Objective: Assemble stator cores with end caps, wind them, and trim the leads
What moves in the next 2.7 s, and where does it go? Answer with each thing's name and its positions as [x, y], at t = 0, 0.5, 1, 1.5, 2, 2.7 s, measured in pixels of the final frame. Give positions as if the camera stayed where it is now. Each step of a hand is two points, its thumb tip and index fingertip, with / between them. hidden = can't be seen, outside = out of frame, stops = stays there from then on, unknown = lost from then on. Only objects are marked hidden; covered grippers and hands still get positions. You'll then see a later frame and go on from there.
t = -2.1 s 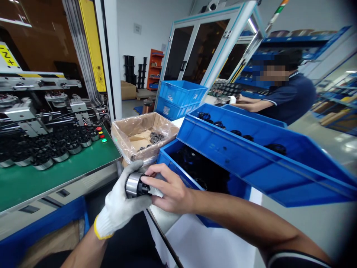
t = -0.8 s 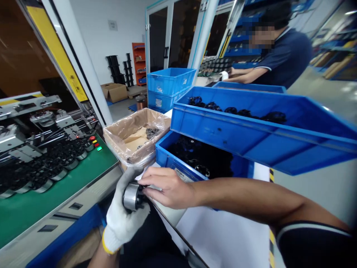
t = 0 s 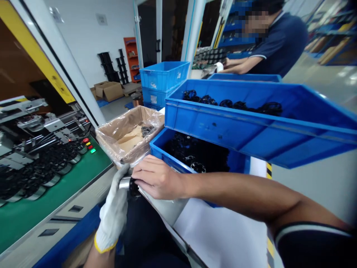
steel stator core with black end caps: [129, 187] [134, 174] [126, 198] [126, 198] [125, 195] [126, 193]
left hand: [129, 185]/[125, 165] [142, 176]/[134, 166] [145, 211]/[129, 179] [139, 210]/[124, 181] [133, 204]/[124, 182] [130, 206]/[119, 171]
right hand: [136, 180]/[132, 179] [143, 181]/[126, 175] [132, 205]/[125, 188] [137, 199]/[122, 189] [135, 195]/[124, 185] [136, 197]/[123, 188]

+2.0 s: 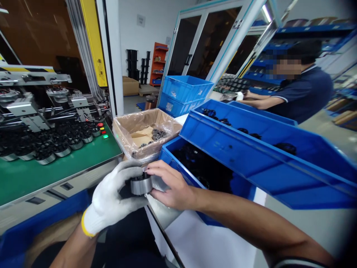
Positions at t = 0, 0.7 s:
left hand: [143, 194]/[143, 172] [138, 195]/[137, 161]

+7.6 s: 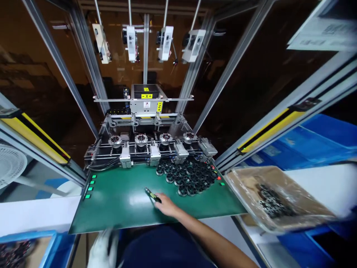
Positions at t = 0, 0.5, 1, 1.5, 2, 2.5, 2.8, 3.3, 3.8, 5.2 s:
black and yellow wire cutters: [152, 196] [144, 153] [122, 129] [124, 130] [124, 131] [122, 130] [119, 131] [119, 133] [119, 133] [151, 131]
left hand: [116, 236]/[116, 227] [134, 216]/[131, 200] [135, 212]/[131, 199] [135, 210]/[130, 198] [135, 210]/[131, 198] [135, 211]/[130, 198] [137, 209]/[130, 196] [136, 210]/[130, 197] [136, 209]/[131, 196] [133, 206]/[128, 191]
right hand: [151, 202]/[153, 198] [144, 153]/[141, 155] [118, 129]/[121, 130] [120, 130]/[123, 131] [120, 133]/[123, 132] [120, 131]/[123, 131] [116, 131]/[119, 132] [116, 133]/[117, 132] [116, 133]/[118, 133] [148, 131]/[151, 133]

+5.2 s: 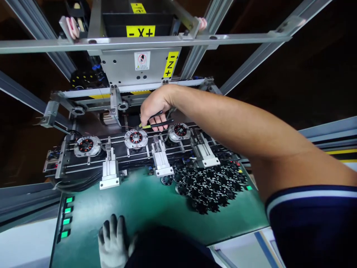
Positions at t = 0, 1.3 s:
black and yellow wire cutters: [148, 126] [139, 131]
right hand: [142, 127]/[149, 131] [133, 133]/[141, 137]

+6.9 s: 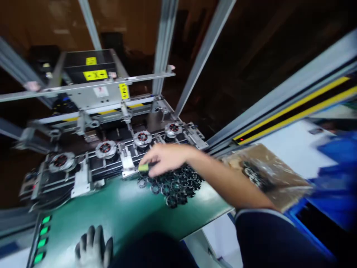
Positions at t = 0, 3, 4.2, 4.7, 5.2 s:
black and yellow wire cutters: [144, 167] [128, 215] stops
copper-wound stator: [61, 160] [66, 250] hidden [78, 244] [78, 244]
copper-wound stator: [142, 137] [142, 137] [144, 137] [145, 140] outside
copper-wound stator: [173, 128] [173, 128] [174, 126] [173, 205] [108, 251]
left hand: [107, 242]/[100, 229] [81, 232]/[75, 223] [152, 142]/[144, 143] [147, 152]/[135, 152] outside
right hand: [148, 178]/[139, 170] [122, 214]/[115, 212] [174, 131]/[175, 128] [174, 210]/[164, 207] [113, 259]/[113, 263]

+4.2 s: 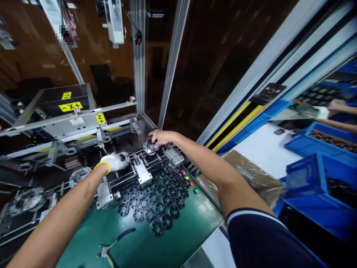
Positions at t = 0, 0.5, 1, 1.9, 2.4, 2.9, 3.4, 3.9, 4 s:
copper-wound stator: [123, 158] [118, 165] outside outside outside stops
copper-wound stator: [151, 144] [147, 238] outside hidden hidden outside stops
steel stator core with black end caps: hidden hidden hidden [105, 259] outside [14, 205] [22, 201] [15, 206] [15, 206]
left hand: [128, 163]/[122, 165] [119, 175]/[109, 177] outside outside outside outside outside outside outside
right hand: [150, 149]/[150, 146] [148, 240]/[142, 237] outside [107, 265]/[111, 264] outside [21, 205]/[19, 208] [25, 203]/[30, 201] [28, 215]/[20, 213] [22, 253]/[9, 251]

